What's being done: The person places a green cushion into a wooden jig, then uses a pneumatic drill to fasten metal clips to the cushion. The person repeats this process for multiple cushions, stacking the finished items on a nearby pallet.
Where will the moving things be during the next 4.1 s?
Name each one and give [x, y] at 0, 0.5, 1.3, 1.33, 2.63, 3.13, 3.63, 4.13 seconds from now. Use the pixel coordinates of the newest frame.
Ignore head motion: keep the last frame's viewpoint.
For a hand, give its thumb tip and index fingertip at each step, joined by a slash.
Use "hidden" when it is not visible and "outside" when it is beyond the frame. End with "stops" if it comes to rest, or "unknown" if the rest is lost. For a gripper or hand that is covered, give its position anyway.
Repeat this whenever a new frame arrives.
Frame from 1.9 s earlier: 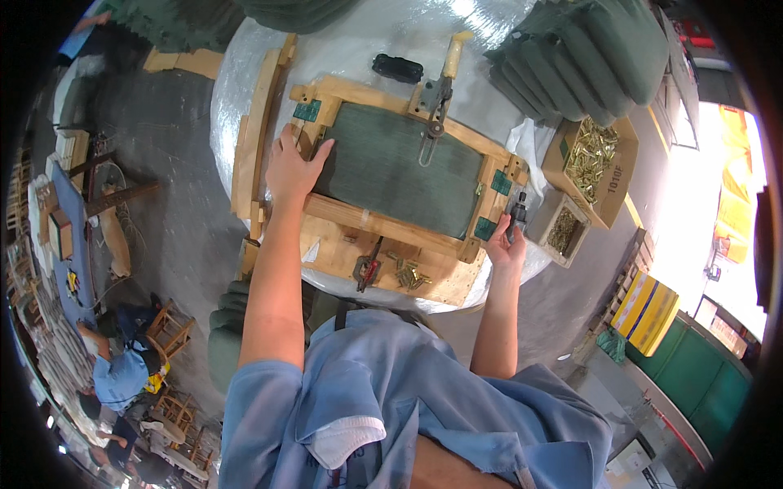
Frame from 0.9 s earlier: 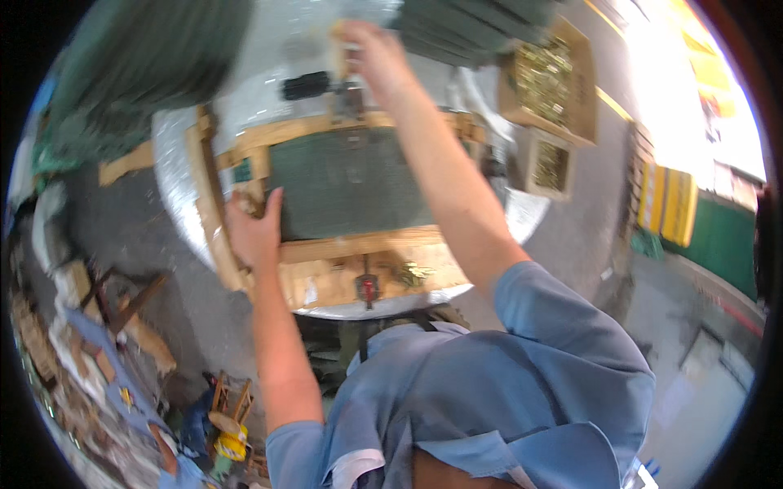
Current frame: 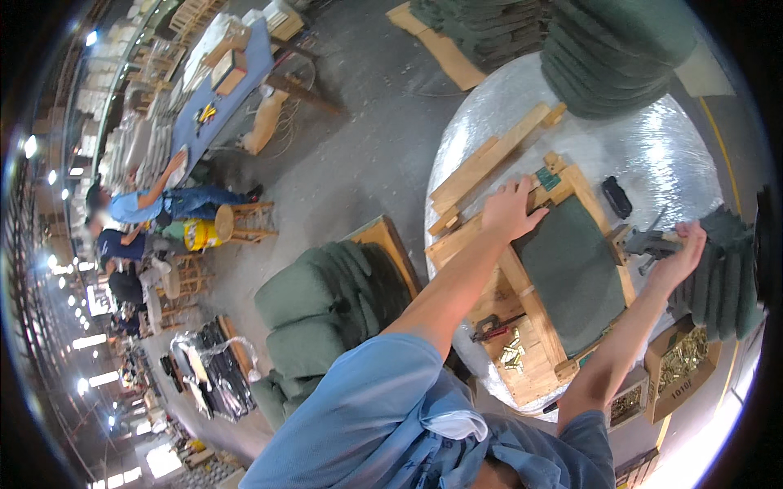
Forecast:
yellow-handled toggle clamp: [651, 243] [646, 240] [642, 248] [642, 246] [663, 255] stops
red-handled toggle clamp: [493, 329] [493, 329] [482, 343] [487, 337] hidden hidden hidden hidden
left hand: [545, 212]/[525, 179] [540, 205]/[526, 177] [473, 378]/[471, 381] [479, 365]/[478, 367] [545, 268]/[531, 258] [566, 261]/[545, 265] [561, 269]/[546, 265] [579, 275]/[554, 271]
right hand: [693, 227]/[686, 226] [685, 210]/[685, 220] [675, 220]/[675, 229] [678, 217]/[678, 226] [526, 347]/[544, 339] [520, 347]/[543, 336] stops

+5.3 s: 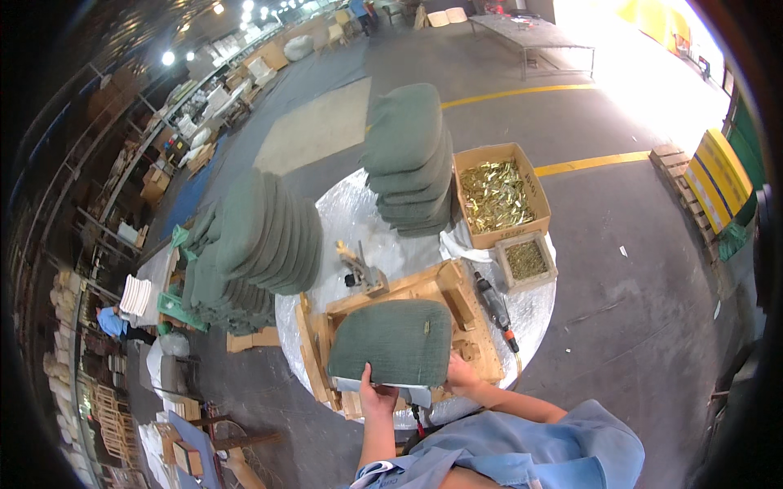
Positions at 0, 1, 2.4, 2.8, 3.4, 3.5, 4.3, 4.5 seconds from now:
green cushion: [391, 344] [265, 418] [370, 374] [351, 362] [382, 276] [391, 259] [367, 126] [363, 103]
left hand: [369, 365]/[376, 358] [273, 415]/[287, 395] [348, 370]/[365, 349] [352, 367]/[366, 347] [372, 326]/[384, 311] [370, 316]/[382, 303] [397, 453]/[410, 447] [416, 449]/[428, 447]
right hand: [441, 376]/[434, 360] [316, 451]/[299, 422] [426, 290]/[419, 282] [436, 370]/[418, 360] [468, 387]/[443, 365] [467, 366]/[452, 339] [352, 21]/[345, 28] [383, 96]/[387, 102]

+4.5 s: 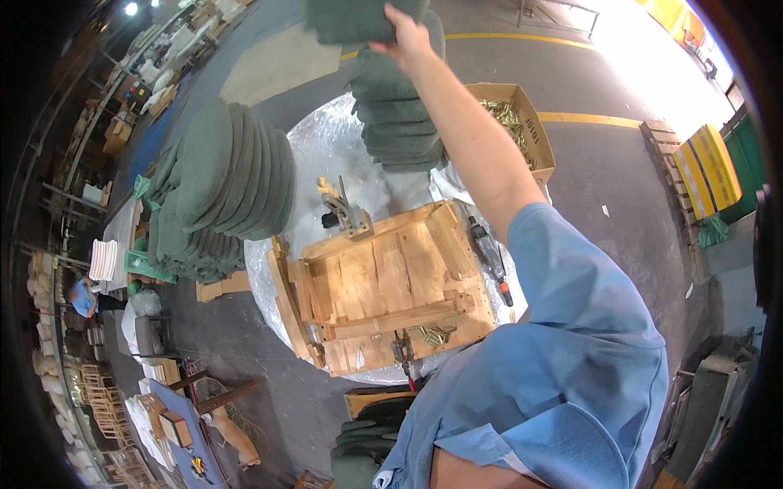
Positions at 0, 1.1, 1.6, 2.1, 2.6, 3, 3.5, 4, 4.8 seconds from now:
green cushion: [365, 17] [404, 39] stops
green cushion: [204, 163] [204, 163] [204, 163] [204, 163] [204, 163] [204, 163] [202, 154] [215, 330] [404, 479]
left hand: [403, 402]/[414, 398] [416, 400]/[425, 400] [420, 403]/[428, 405] [388, 381]/[392, 382] [409, 437]/[416, 438] [395, 423]/[404, 421] [380, 429]/[390, 429] [358, 424]/[365, 418] [386, 452]/[376, 426]
right hand: [391, 12]/[392, 20] [418, 56]/[424, 80] [487, 190]/[494, 216] [460, 335]/[461, 348] [327, 260]/[326, 266] [234, 164]/[255, 168] [223, 144]/[238, 142] [331, 329]/[310, 301] [362, 403]/[357, 406]

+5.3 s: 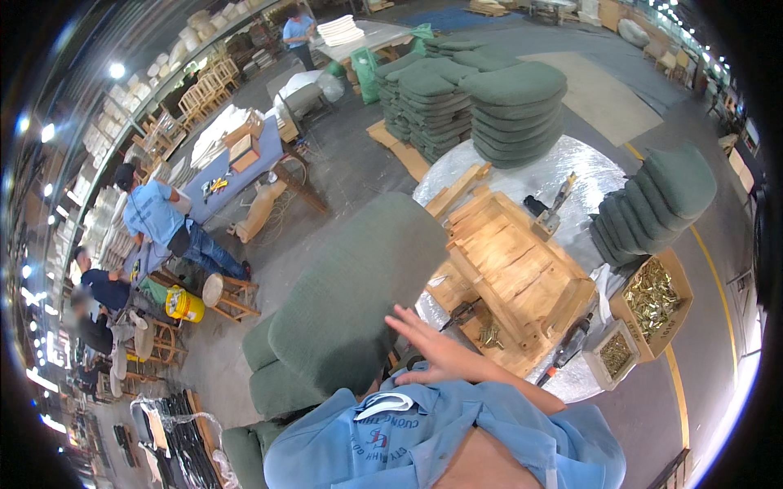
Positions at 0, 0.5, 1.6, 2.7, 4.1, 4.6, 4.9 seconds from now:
green cushion: [357, 291] [384, 241] [539, 297] [530, 263] [519, 260] [519, 256] [526, 262]
left hand: [399, 322]/[412, 310] [394, 235]/[408, 234] [453, 226]/[444, 218] [513, 283]/[517, 266] [557, 295]/[559, 282] [558, 291]/[562, 278] [499, 260]/[499, 240]
right hand: [398, 377]/[391, 313] [399, 366]/[407, 288] [563, 371]/[564, 355] [560, 298]/[560, 299] [562, 320]/[556, 328] [568, 306]/[567, 309] [564, 277]/[575, 272]

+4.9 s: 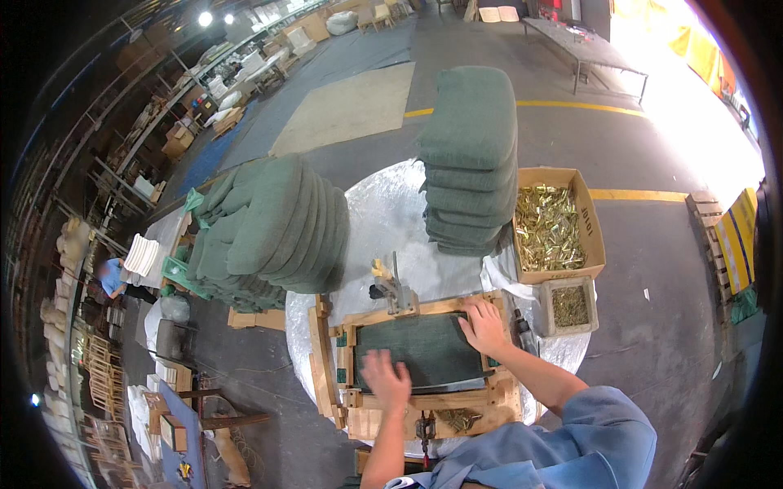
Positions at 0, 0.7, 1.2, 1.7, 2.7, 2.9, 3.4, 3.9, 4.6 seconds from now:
green cushion: [420, 352] [418, 356] [427, 350] [430, 353] [443, 345] [443, 345] [440, 349] [431, 359] [418, 347]
left hand: [402, 365]/[384, 354] [359, 355]/[355, 356] [380, 318]/[369, 308] [384, 318]/[371, 309] [391, 312]/[382, 306] [394, 311]/[385, 307] [391, 310]/[382, 308] [384, 315]/[378, 316] [377, 341]/[360, 325]
right hand: [461, 322]/[465, 307] [454, 315]/[456, 296] [459, 311]/[459, 292] [464, 310]/[466, 291] [464, 289]/[468, 282] [462, 290]/[468, 285] [462, 294]/[474, 285] [475, 301]/[478, 289] [474, 318]/[482, 295]

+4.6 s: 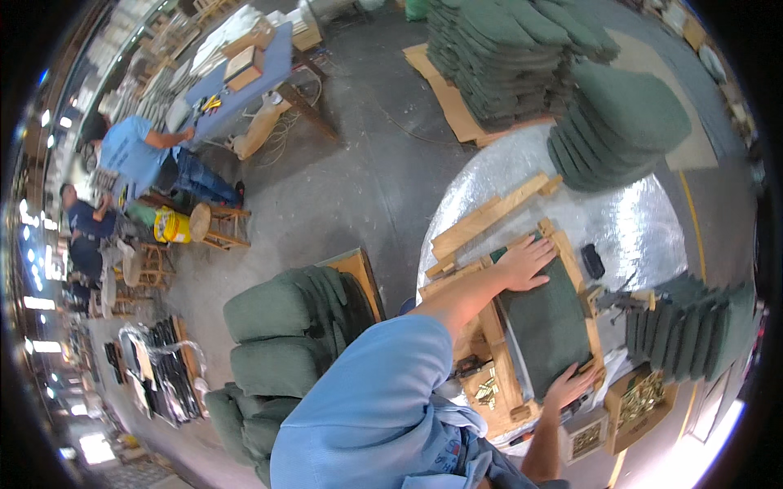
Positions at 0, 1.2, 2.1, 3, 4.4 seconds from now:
left hand: [547, 280]/[554, 250] [506, 314]/[516, 294] [451, 323]/[438, 297] [493, 355]/[531, 331] [486, 275]/[487, 256]
right hand: [579, 365]/[599, 366] [578, 359]/[598, 363] [569, 363]/[591, 366] [570, 361]/[591, 365] [535, 394]/[553, 386]

